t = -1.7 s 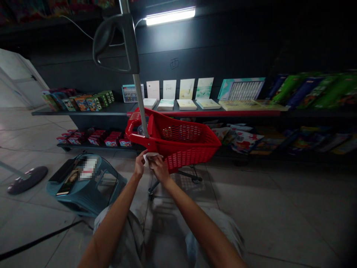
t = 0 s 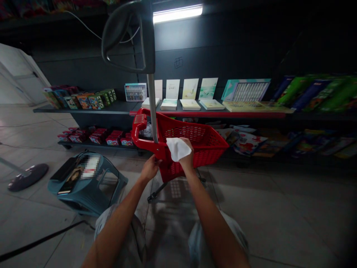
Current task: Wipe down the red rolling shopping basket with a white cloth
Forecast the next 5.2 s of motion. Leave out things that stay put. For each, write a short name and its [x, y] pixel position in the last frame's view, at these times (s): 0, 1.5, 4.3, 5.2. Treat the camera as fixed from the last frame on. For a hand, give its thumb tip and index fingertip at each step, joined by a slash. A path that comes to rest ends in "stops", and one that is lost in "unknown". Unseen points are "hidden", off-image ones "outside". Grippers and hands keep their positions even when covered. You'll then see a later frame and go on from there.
red rolling shopping basket: [178, 144] [172, 145] [167, 149] [166, 151]
white cloth: [178, 149] [200, 154] [161, 184] [161, 176]
left hand: [161, 161]/[161, 157] [147, 154]/[141, 150] [155, 157]/[145, 150] [157, 157]/[147, 149]
right hand: [175, 146]/[176, 141] [202, 155]/[198, 150] [163, 183]/[159, 181] [162, 176]/[154, 169]

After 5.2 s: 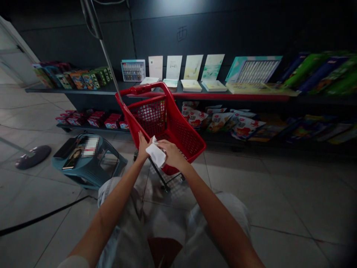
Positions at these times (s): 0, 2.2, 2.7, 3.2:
white cloth: [156, 153] [178, 157] [168, 162] [156, 168]
left hand: [153, 137]/[143, 131] [149, 146]/[139, 132] unknown
right hand: [156, 154]/[150, 147] [180, 157]/[175, 156] unknown

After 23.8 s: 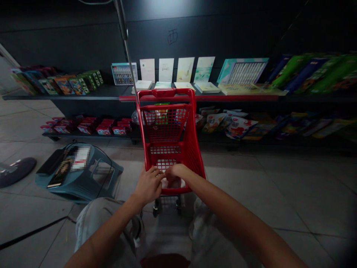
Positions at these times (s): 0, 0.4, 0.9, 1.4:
red rolling shopping basket: [168, 144] [169, 143] [169, 147] [178, 151]
white cloth: hidden [165, 179] [181, 172] [191, 155]
left hand: [161, 183]/[167, 179] [157, 181]/[165, 176] [170, 184]/[165, 191] [180, 185]/[175, 175]

